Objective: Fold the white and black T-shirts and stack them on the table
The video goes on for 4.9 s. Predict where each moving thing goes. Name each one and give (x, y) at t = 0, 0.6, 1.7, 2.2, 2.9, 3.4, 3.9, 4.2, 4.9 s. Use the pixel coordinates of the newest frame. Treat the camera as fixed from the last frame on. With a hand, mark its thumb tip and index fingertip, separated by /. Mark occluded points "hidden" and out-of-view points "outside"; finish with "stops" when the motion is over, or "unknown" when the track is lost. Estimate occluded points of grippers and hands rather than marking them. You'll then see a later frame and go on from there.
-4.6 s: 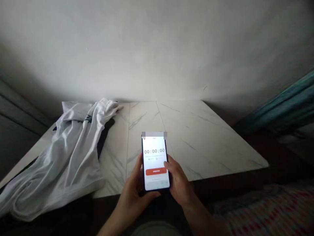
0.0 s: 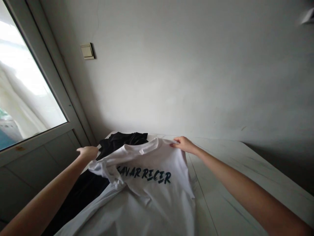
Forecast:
white printed T-shirt: (142, 193) (156, 195) (196, 115) (201, 134) (192, 138) (183, 129) (171, 159) (173, 181) (168, 172)
right hand: (169, 145)/(174, 147) (185, 147)/(187, 150) outside/(313, 31) outside outside (279, 52)/(282, 58) (312, 14)/(293, 49) (213, 122)/(210, 124) (195, 137)/(193, 138)

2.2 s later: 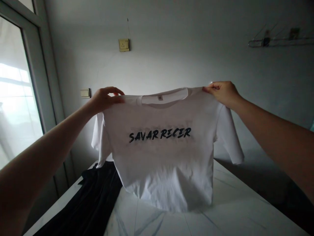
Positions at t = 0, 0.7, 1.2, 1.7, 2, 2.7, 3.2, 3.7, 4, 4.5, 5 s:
white printed T-shirt: (162, 151) (160, 154) (157, 149) (149, 174) (157, 204) (156, 200) (158, 203) (156, 216) (161, 220) (160, 214) (159, 202)
left hand: (123, 100)/(121, 97) (124, 100)/(119, 104) unknown
right hand: (204, 88)/(205, 89) (200, 95)/(202, 95) (192, 107)/(195, 109) (198, 94)/(200, 104) (183, 143)/(182, 145) (176, 157)/(175, 159) (189, 181)/(188, 178) (201, 222)/(207, 228) (227, 233)/outside (189, 181)/(187, 181) (129, 168)/(124, 160)

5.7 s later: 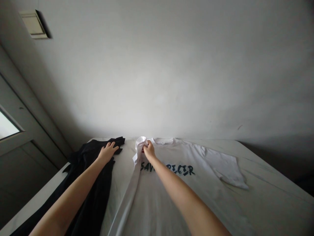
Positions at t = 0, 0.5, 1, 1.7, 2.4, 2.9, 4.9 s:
white printed T-shirt: (169, 193) (164, 196) (161, 194) (159, 192) stops
black T-shirt: (81, 184) (77, 178) stops
left hand: (111, 153)/(119, 149) (122, 140)/(123, 138) (125, 147)/(125, 145) (143, 140)/(142, 140) unknown
right hand: (144, 146)/(143, 144) (154, 145)/(152, 143) (195, 144)/(192, 143) (182, 139)/(180, 139) (193, 154)/(196, 148) (194, 173)/(196, 164) outside/(226, 210)

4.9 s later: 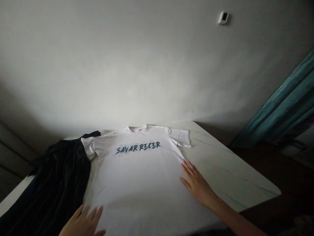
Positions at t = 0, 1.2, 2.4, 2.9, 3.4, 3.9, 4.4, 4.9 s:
white printed T-shirt: (142, 178) (142, 178) (151, 174) (153, 174) (152, 175) (153, 174) (157, 175) (156, 173)
left hand: (103, 226)/(106, 206) (115, 137)/(117, 132) (88, 145)/(87, 144) (92, 138)/(90, 138) (91, 148)/(93, 145) (102, 156)/(99, 147) (110, 175)/(115, 163) (117, 134)/(119, 133)
right hand: (180, 178)/(179, 165) (157, 131)/(155, 127) (101, 153)/(100, 153) (91, 132)/(92, 139) (82, 141)/(84, 144) (108, 135)/(109, 134) (128, 129)/(127, 130) (133, 135)/(136, 134)

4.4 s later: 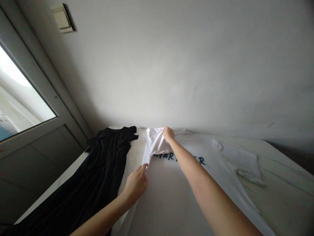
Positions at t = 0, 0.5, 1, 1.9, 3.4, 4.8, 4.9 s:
white printed T-shirt: (184, 187) (184, 184) (182, 179) (184, 181) (186, 190) (195, 204) (195, 205)
left hand: (142, 177)/(148, 165) (153, 133)/(154, 132) unknown
right hand: (165, 130)/(163, 130) (169, 137)/(172, 137) (174, 138)/(172, 135) (171, 143)/(178, 136) (163, 148)/(171, 141) (161, 194)/(159, 196) (162, 194)/(160, 196)

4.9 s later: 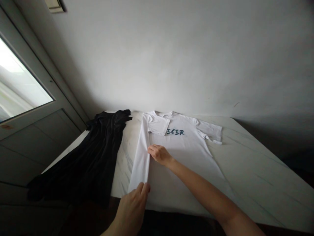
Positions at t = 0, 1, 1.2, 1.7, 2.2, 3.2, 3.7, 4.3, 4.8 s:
white printed T-shirt: (174, 161) (172, 158) (171, 156) (169, 151) (168, 151) (168, 149) (171, 157) stops
left hand: (138, 201)/(149, 193) (142, 146)/(145, 131) (143, 141)/(145, 131) (150, 117)/(148, 114) (151, 117)/(149, 114) (142, 112)/(144, 113) (150, 119)/(151, 116) (150, 133)/(151, 127) (154, 139)/(153, 130)
right hand: (150, 152)/(148, 154) (163, 131)/(161, 133) (163, 127)/(162, 129) (167, 118)/(168, 117) (164, 115)/(163, 115) (144, 124)/(145, 119) (157, 121)/(160, 117) (137, 175)/(135, 158) (140, 185)/(134, 176)

